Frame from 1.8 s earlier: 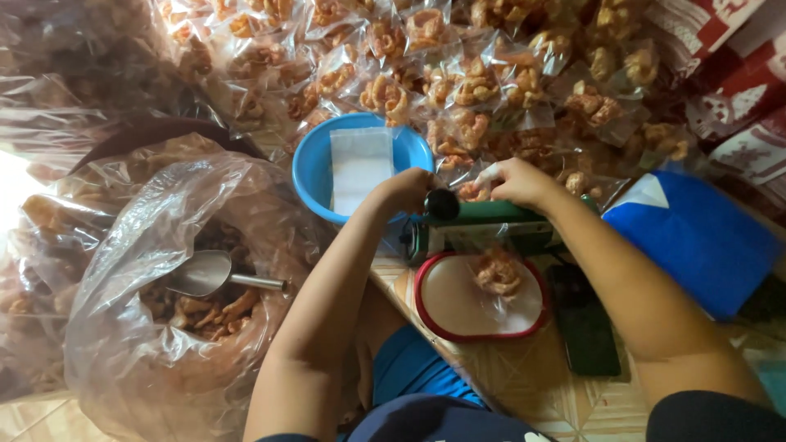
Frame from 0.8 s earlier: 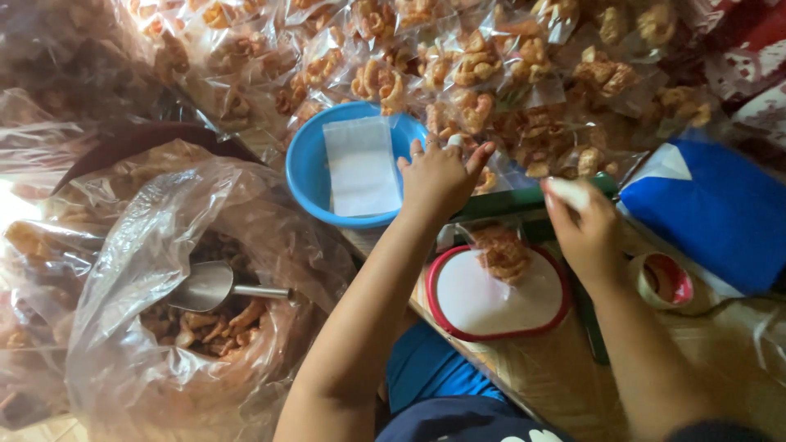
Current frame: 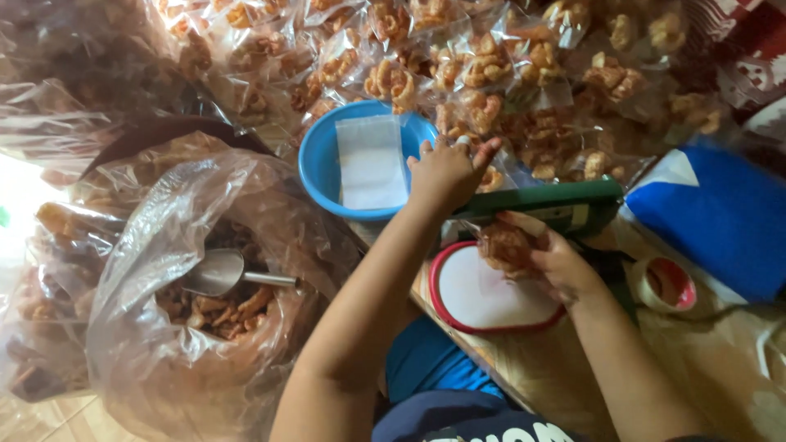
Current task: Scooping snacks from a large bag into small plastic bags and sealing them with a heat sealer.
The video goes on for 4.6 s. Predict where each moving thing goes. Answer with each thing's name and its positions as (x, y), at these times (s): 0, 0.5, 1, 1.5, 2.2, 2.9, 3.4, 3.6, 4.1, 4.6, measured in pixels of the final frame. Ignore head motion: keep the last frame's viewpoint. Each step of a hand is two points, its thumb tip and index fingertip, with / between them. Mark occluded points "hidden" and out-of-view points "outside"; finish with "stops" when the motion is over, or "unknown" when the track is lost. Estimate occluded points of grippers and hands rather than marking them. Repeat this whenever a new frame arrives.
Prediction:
small clear bag of snacks: (506, 247) (517, 361) hidden hidden hidden hidden hidden hidden hidden hidden
small clear plastic bag: hidden hidden hidden (377, 194) (374, 270) outside outside outside outside outside
metal scoop: (221, 273) (221, 273) (221, 273) (221, 273) (221, 273) (226, 285) (234, 264) (246, 288) (251, 295) (263, 285)
green heat sealer: (528, 209) (497, 213) stops
left hand: (498, 139)/(467, 153) (504, 109)/(506, 107) (396, 209)/(385, 181) (421, 217)/(408, 219) (356, 274)/(333, 224) outside outside outside outside outside
right hand: (504, 253)/(503, 213) (553, 386)/(504, 339) unknown

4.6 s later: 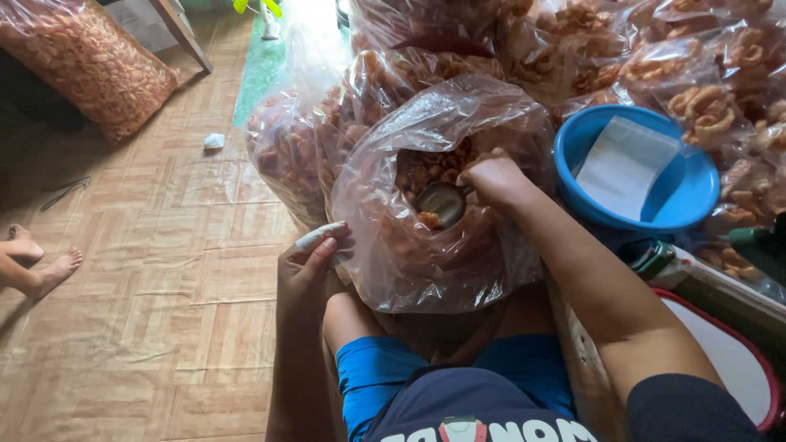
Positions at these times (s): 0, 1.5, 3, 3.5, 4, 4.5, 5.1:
small clear plastic bag: (341, 246) (348, 227) (372, 213) (350, 211) (349, 218) (349, 198) (438, 192)
metal scoop: (442, 204) (456, 182) (423, 200) (436, 201) (432, 204) (441, 184) (487, 174)
left hand: (331, 243)/(339, 228) (368, 250)/(372, 216) (396, 230)/(400, 197) (388, 235)/(392, 202) (394, 235)/(396, 201) (398, 224)/(400, 184) (455, 193)/(454, 170)
right hand: (471, 200)/(471, 191) (483, 164)/(484, 173) (458, 197)/(458, 196) (455, 186)/(455, 188) (455, 206)/(446, 205) (460, 211)/(454, 190) (532, 200)/(525, 185)

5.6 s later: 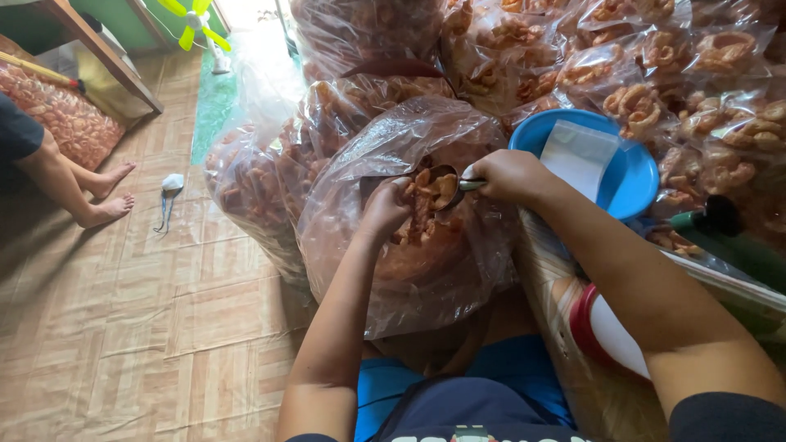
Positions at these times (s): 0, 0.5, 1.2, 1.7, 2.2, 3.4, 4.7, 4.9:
small clear plastic bag: (411, 215) (410, 220) (393, 217) (404, 216) (404, 205) (328, 222) (354, 237) (380, 227)
metal scoop: (440, 187) (428, 196) (411, 199) (411, 191) stops
left hand: (411, 206)/(414, 184) (408, 215)/(406, 195) (396, 216)/(400, 201) (401, 189)/(403, 171) (429, 236)/(389, 176) (315, 232)/(300, 211) (375, 263)/(331, 218) (391, 259)/(351, 212)
right hand: (478, 197)/(474, 185) (448, 183)/(450, 188) (435, 212)/(433, 197) (412, 211)/(409, 192) (397, 186)/(400, 177) (403, 247)/(407, 234) (388, 228)/(393, 222) (424, 186)/(433, 170)

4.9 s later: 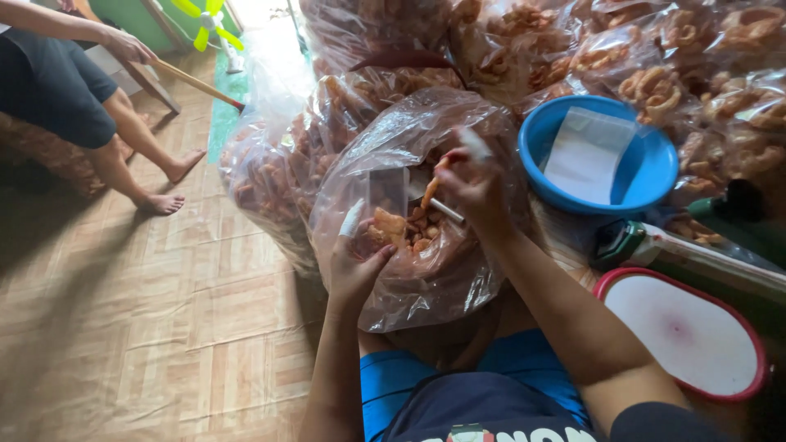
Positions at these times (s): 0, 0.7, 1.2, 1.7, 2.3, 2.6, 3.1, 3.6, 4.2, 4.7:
small clear plastic bag: (386, 219) (436, 218) (452, 233) (468, 232) (471, 236) (460, 229) (428, 217) (338, 221) (349, 232) (423, 232)
long fried snack strip: (430, 193) (477, 204) (464, 220) (482, 218) (455, 211) (440, 208) (415, 202) (320, 215) (334, 226) (397, 228)
round fried snack piece: hidden hidden hidden hidden hidden hidden hidden hidden (413, 199) (488, 193)
left hand: (398, 250)/(357, 204) (432, 250)/(420, 189) (444, 261)/(445, 198) (447, 260)/(452, 201) (460, 257)/(468, 211) (457, 240)/(462, 185) (349, 249)/(396, 184) (310, 241)/(325, 222) (332, 252)/(335, 225) (392, 254)/(390, 213)
right hand: (428, 176)/(437, 159) (498, 192)/(522, 148) (484, 222)/(497, 171) (503, 226)/(519, 170) (462, 252)/(468, 198) (470, 224)/(467, 177) (465, 160)/(486, 112) (410, 195)/(418, 184) (410, 208)/(410, 199) (507, 203)/(511, 152)

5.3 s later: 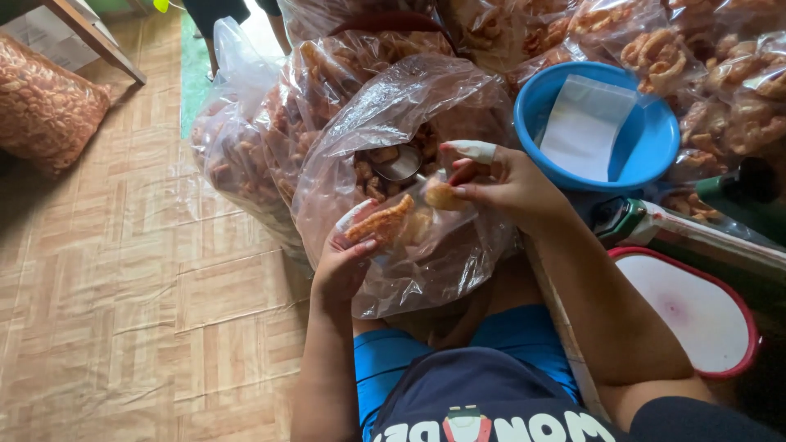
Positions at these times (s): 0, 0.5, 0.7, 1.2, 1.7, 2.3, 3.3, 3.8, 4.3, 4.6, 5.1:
small clear plastic bag: (403, 223) (334, 211) (331, 223) (327, 226) (459, 220) (557, 247) (568, 229) (582, 242) (571, 238) (561, 257) (562, 250)
long fried snack strip: (378, 220) (307, 220) (306, 228) (305, 229) (432, 207) (529, 227) (519, 225) (519, 227) (519, 230) (525, 231) (524, 227)
squarish fried snack piece: hidden hidden hidden (399, 195) (557, 194) (595, 247) (588, 234) (588, 243) (628, 247) (620, 276) (584, 248)
left hand: (377, 245)/(368, 203) (308, 240)/(315, 216) (297, 244)/(305, 233) (296, 249)/(298, 209) (424, 231)/(422, 186) (526, 237)/(533, 204) (535, 245)/(518, 193) (558, 262)/(533, 205) (538, 250)/(519, 192) (530, 254)/(528, 197) (535, 247)/(534, 196)
right hand: (449, 200)/(444, 164) (409, 189)/(406, 169) (386, 202)/(386, 196) (403, 196)/(395, 164) (571, 200)/(579, 139) (620, 250)/(651, 200) (647, 245)/(665, 186) (610, 267)/(656, 184) (642, 266)/(677, 174) (637, 284)/(620, 251) (617, 278)/(638, 194)

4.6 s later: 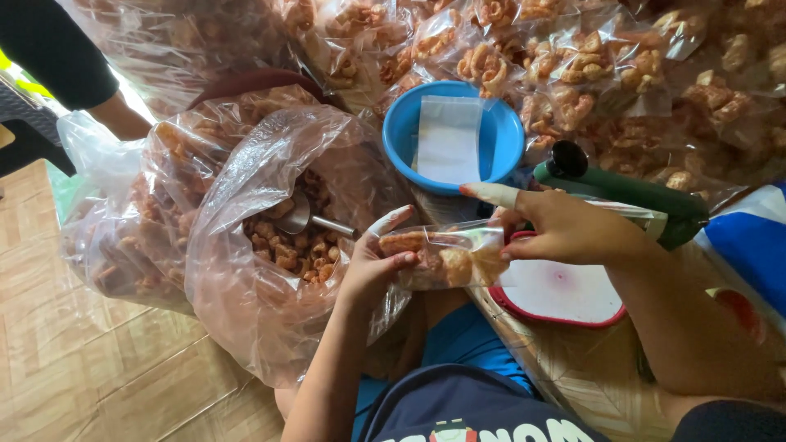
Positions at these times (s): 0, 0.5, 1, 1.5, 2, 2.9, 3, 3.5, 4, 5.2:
small clear plastic bag: (442, 255) (439, 249) (459, 272) (531, 252) (610, 256) (606, 239) (603, 238) (598, 244) (524, 229) (572, 246)
squarish fried snack piece: (488, 258) (455, 242) (467, 262) (541, 259) (610, 269) hidden hidden hidden hidden hidden
left hand: (418, 260)/(405, 209) (418, 254)/(409, 207) (395, 248)/(449, 215) (519, 289)/(533, 229) (618, 295)/(597, 201) (623, 228)/(628, 193) (631, 241)/(631, 195) (570, 208)/(579, 189) (476, 194)/(471, 168) (574, 157)/(556, 149)
right hand: (500, 261)/(482, 236) (483, 261)/(473, 187) (498, 264)/(487, 190) (577, 241)/(583, 200) (653, 269)/(648, 210) (607, 226)/(643, 197) (607, 228)/(643, 196) (631, 219)/(659, 187) (525, 163)/(493, 150) (580, 179)/(582, 173)

